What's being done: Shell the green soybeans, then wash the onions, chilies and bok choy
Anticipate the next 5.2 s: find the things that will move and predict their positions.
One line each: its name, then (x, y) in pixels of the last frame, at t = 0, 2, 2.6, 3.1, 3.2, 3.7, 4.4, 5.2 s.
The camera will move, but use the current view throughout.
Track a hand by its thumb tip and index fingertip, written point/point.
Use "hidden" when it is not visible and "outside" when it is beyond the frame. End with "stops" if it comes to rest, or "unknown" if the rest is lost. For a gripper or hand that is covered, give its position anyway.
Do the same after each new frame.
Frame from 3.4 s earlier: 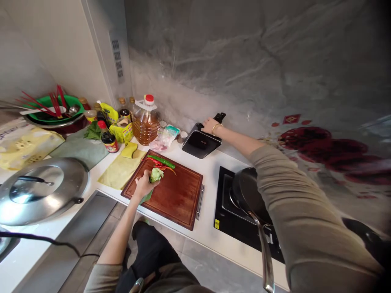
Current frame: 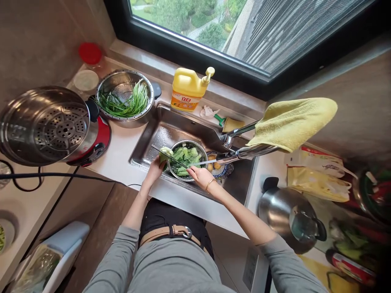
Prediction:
black cleaver: (174, 160) (219, 171) (221, 176) (224, 176) (223, 175) (211, 167) (203, 161) (203, 159)
bok choy head: (166, 155) (192, 159) hidden hidden hidden hidden hidden hidden
bok choy head: hidden hidden hidden (194, 159) (193, 156) (186, 162) (188, 164) (190, 164)
left hand: (164, 160)/(163, 161) (194, 162)/(191, 156) (191, 163)/(187, 158) (201, 161)/(197, 153) (199, 156)/(193, 148) (188, 152)/(182, 152) (191, 165)/(189, 160) (194, 162)/(191, 162)
right hand: (186, 170)/(190, 175) (222, 177)/(218, 186) (225, 185)/(222, 194) (229, 189)/(226, 198) (229, 189)/(225, 197) (214, 178)/(211, 185) (216, 176)/(211, 187) (212, 172)/(208, 184)

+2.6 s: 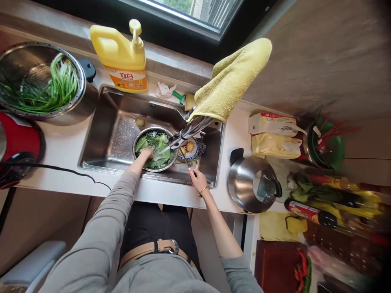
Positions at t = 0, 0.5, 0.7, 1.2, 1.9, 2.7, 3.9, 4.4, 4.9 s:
black cleaver: (185, 160) (188, 159) (187, 158) (173, 152) (162, 148) (161, 146) (161, 144) (171, 144) (165, 144)
bok choy head: hidden (162, 146) (158, 144) (149, 152) (151, 154) (152, 154) (150, 152) (161, 157) (158, 155)
left hand: (160, 152)/(156, 147) (169, 148)/(164, 140) (164, 143)/(157, 135) (148, 141)/(144, 142) (153, 155)/(152, 149) (154, 151)/(155, 151) (156, 150)/(155, 150) (163, 141)/(165, 148) (158, 138)/(161, 145)
right hand: (189, 168)/(189, 177) (193, 171)/(193, 180) (192, 171)/(192, 179) (176, 163)/(176, 171) (175, 162)/(175, 173) (172, 158)/(171, 171) (170, 155)/(170, 168) (180, 157)/(177, 170) (171, 154)/(168, 166)

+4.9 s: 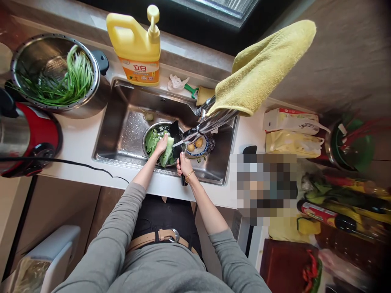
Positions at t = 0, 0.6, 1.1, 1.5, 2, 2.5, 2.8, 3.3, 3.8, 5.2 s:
black cleaver: (176, 139) (185, 140) (178, 125) (181, 129) (181, 130) (181, 130) (181, 129) (177, 126) (180, 126) hidden
bok choy head: (167, 150) (167, 151) (166, 152) (167, 153) (167, 153) (166, 152) (168, 154) (163, 151) (162, 151) (174, 156)
right hand: (182, 149)/(179, 162) (184, 149)/(187, 159) (164, 140)/(172, 146) (167, 139)/(172, 144) (168, 142)/(172, 145) (171, 141)/(175, 144) (169, 143)/(176, 145) (168, 142)/(173, 146) (167, 145)/(172, 148) unknown

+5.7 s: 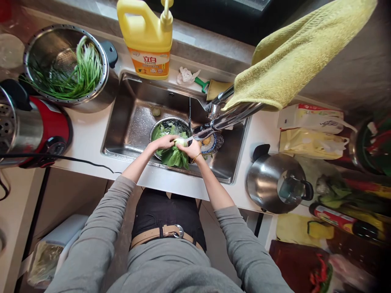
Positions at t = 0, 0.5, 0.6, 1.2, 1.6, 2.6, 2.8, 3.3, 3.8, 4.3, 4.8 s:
black cleaver: (190, 120) (189, 119) (190, 120) (198, 122) (195, 123) (187, 131) (194, 132) (182, 135) (177, 138) (179, 133) (182, 137)
bok choy head: (177, 151) (175, 147) (175, 147) (181, 145) (177, 143) (169, 139) (172, 141) (173, 142) (171, 144) (175, 143) (165, 139)
left hand: (173, 143)/(182, 142) (173, 139)/(179, 137) (173, 139)/(179, 135) (167, 136)/(171, 130) (170, 137)/(175, 128) (173, 135)/(172, 134) (173, 135)/(174, 135) (172, 141)/(172, 136) (172, 139)/(169, 135) (176, 141)/(175, 136) (159, 131)/(160, 131)
right hand: (177, 145)/(183, 142) (179, 141)/(184, 141) (180, 141)/(185, 143) (183, 144)/(191, 143) (179, 142)/(184, 140) (196, 153)/(198, 151) (199, 150)/(198, 158) (189, 151)/(187, 161) (184, 156)/(183, 165) (184, 145)/(183, 157) (186, 152)/(186, 161)

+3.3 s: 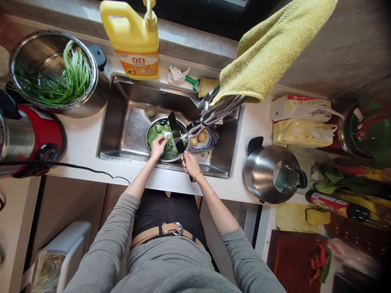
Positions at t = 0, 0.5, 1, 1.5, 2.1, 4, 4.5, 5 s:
black cleaver: (176, 133) (171, 137) (173, 132) (177, 136) (187, 137) (170, 137) (169, 136) (175, 134)
bok choy head: (168, 142) (167, 144) (170, 142) (160, 139) hidden hidden hidden hidden
left hand: (167, 140)/(167, 136) (167, 138)/(164, 135) (171, 140)/(170, 136) (153, 131)/(154, 131) (176, 143)/(176, 138) (164, 134)/(162, 132) (165, 136)/(166, 134) (154, 130)/(156, 128)

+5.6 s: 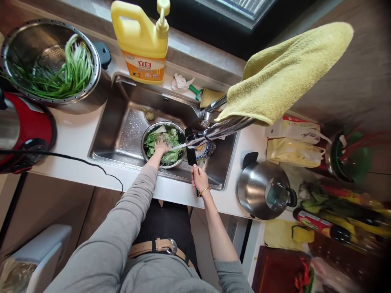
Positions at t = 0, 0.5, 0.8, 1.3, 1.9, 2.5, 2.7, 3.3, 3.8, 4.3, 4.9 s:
black cleaver: (191, 147) (190, 145) (189, 146) (195, 149) (196, 153) (173, 149) (172, 148) (166, 144) (167, 143) (167, 143) (164, 147)
bok choy head: hidden hidden hidden (166, 144) (172, 147) (161, 149) (162, 151) (161, 151) (162, 148) stops
left hand: (174, 147)/(169, 140) (176, 155)/(175, 146) (167, 155)/(168, 146) (167, 140)/(170, 138) (171, 153)/(170, 139) (162, 149)/(160, 141) (163, 150)/(163, 143) (159, 139)/(157, 140) (158, 136)/(158, 140) (159, 133)/(161, 138) (157, 132)/(158, 136)
right hand: (193, 163)/(193, 173) (194, 162)/(194, 172) (193, 161)/(192, 171) (198, 163)/(196, 172) (198, 165)/(196, 175) (181, 168)/(182, 178) (180, 165)/(181, 176) (173, 162)/(174, 172) (170, 160)/(170, 170) (168, 160)/(169, 170) (165, 163)/(165, 172)

